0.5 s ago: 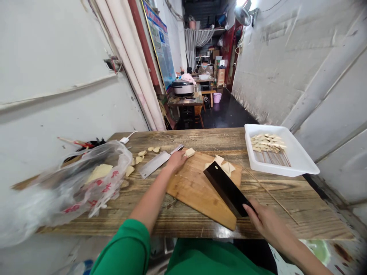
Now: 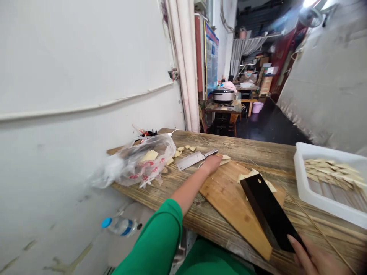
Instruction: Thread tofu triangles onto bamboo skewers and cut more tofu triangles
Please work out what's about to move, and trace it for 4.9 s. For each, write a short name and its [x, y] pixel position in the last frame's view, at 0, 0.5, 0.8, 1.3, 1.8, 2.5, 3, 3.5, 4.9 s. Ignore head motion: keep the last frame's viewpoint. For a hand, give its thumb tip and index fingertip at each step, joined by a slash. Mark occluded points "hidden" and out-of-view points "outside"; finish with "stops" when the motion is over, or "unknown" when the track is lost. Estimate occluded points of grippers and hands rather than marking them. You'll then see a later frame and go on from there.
black cleaver: [266, 210] [258, 207] [254, 206] [249, 210] [248, 209] [276, 220] [286, 224] [276, 223] [242, 203]
tofu strip: [226, 168] [229, 180] [233, 197] [229, 199] [229, 200] [233, 192] [237, 195] [237, 204] [232, 207]

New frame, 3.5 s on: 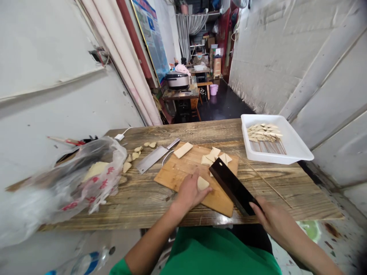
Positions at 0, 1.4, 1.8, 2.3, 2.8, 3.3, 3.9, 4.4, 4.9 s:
black cleaver: [232, 186] [204, 181] [203, 179] [203, 179] [203, 179] [203, 180] [213, 149] [223, 167] [225, 173]
tofu strip: [202, 183] [199, 187] [200, 186] [200, 186] [201, 186] [200, 187] [202, 161] stops
left hand: [207, 188]/[199, 170] [200, 198]/[203, 190] [200, 199]/[203, 190] [201, 198]/[203, 190] [200, 198]/[203, 191] [201, 197]/[203, 190] [203, 167]/[204, 168] [187, 153]/[185, 146] [186, 152]/[185, 147]
right hand: [252, 204]/[254, 210] [229, 182]/[234, 183] [228, 177]/[232, 179] [227, 177]/[231, 177] [227, 178]/[228, 177] [226, 182]/[228, 180] [231, 162]/[235, 163] [240, 183]/[239, 183] [241, 190]/[241, 191]

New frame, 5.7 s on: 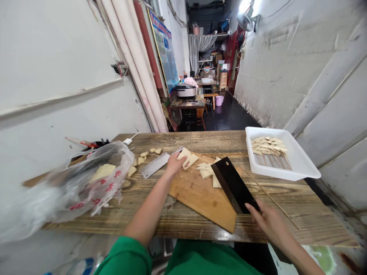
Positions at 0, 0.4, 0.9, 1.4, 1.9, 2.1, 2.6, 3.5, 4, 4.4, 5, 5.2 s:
black cleaver: [232, 184] [213, 190] [206, 195] [202, 196] [231, 187] [230, 189] [230, 194] [217, 193] [204, 191] stops
tofu strip: [185, 156] [195, 196] [196, 195] [196, 193] [197, 188] [201, 190] [202, 194] [202, 196] stops
left hand: [187, 158]/[186, 156] [197, 204]/[192, 191] [194, 212]/[197, 203] [191, 212]/[197, 204] [191, 195]/[194, 188] [201, 197]/[203, 189] [206, 197]/[200, 181] [200, 207]/[201, 201] [201, 211]/[204, 204] stops
right hand: [248, 205]/[247, 208] [232, 206]/[236, 209] [229, 206]/[233, 209] [229, 208]/[228, 208] [249, 209]/[250, 210] [250, 211]/[250, 212] [249, 215]/[250, 218] [241, 208]/[245, 211] [228, 190]/[232, 192] [225, 188]/[230, 189] [225, 188]/[229, 188] [225, 189]/[227, 188]

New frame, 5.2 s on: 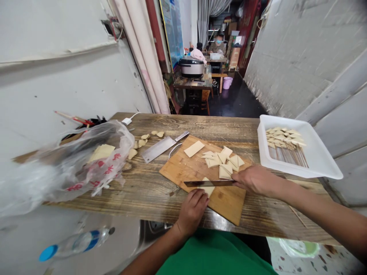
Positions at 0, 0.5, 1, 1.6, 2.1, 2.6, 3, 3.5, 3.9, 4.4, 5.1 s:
black cleaver: [209, 183] [219, 166] [235, 161] [229, 175] [238, 177] [217, 181] [206, 181] [206, 179] [203, 180] [225, 179] [231, 178]
tofu strip: [208, 188] [208, 189] [213, 165] stops
tofu strip: [194, 148] [194, 148] [194, 148] [197, 147] [197, 143] [195, 178] [195, 179] [194, 179] [195, 178] [194, 173] [196, 172]
left hand: [207, 201]/[210, 196] [207, 200]/[209, 195] [214, 173]/[213, 172] [204, 151]/[204, 146] [197, 148]/[195, 148] [191, 181]/[188, 176] [196, 195]/[191, 182] [193, 193]/[191, 183] [193, 192]/[191, 182] [182, 176]/[183, 174] [194, 178]/[207, 168]
right hand: [235, 183]/[238, 182] [242, 180]/[244, 182] [256, 179]/[259, 183] [261, 194]/[262, 194] [265, 207]/[266, 210] [239, 200]/[243, 205] [231, 191]/[237, 195] [230, 187]/[235, 189] [226, 189]/[230, 191] [245, 203]/[243, 200] [249, 202]/[245, 200]

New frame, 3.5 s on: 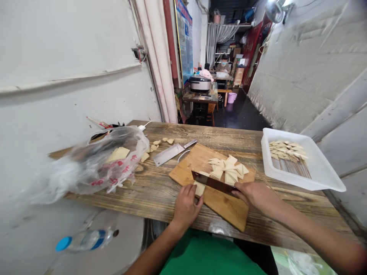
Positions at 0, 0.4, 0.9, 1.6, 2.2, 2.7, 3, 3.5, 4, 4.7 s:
black cleaver: [213, 183] [210, 183] [230, 184] [236, 183] [232, 187] [231, 189] [227, 191] [222, 191] [220, 191] [218, 166]
tofu strip: [201, 184] [201, 183] [200, 178] [202, 177] [210, 189] [209, 191] [209, 191] [210, 192] [210, 193] [206, 167]
left hand: [200, 196]/[198, 186] [200, 195]/[199, 185] [191, 178]/[191, 178] [202, 182]/[214, 173] [213, 197]/[211, 187] [209, 200]/[213, 183] [207, 199]/[209, 191] [206, 200]/[208, 193] [206, 200]/[209, 192] [205, 171]/[206, 164]
right hand: [235, 191]/[240, 193] [232, 193]/[235, 195] [249, 206]/[248, 205] [253, 205]/[250, 205] [254, 208]/[253, 207] [254, 209]/[254, 211] [250, 209]/[254, 215] [245, 206]/[252, 213] [244, 206]/[250, 210] [235, 179]/[239, 182]

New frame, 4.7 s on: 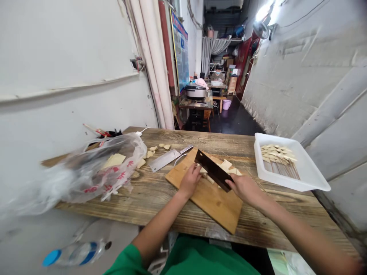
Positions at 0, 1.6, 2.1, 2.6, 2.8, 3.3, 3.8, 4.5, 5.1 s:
black cleaver: [213, 170] hidden hidden hidden [209, 182] [220, 172] [229, 185] [219, 192] [216, 199]
stack of tofu strips: [115, 160] [116, 158] [118, 152] [144, 172] [170, 172] [188, 170] stops
tofu strip: hidden hidden hidden hidden hidden hidden [186, 163] [202, 195] [205, 195]
left hand: [201, 176]/[202, 168] [123, 165]/[117, 163] [123, 151]/[124, 154] [145, 175]/[152, 174] [172, 176]/[171, 175] [182, 178]/[186, 167] [186, 165]/[184, 164] [199, 203]/[203, 195] [201, 211]/[206, 202]

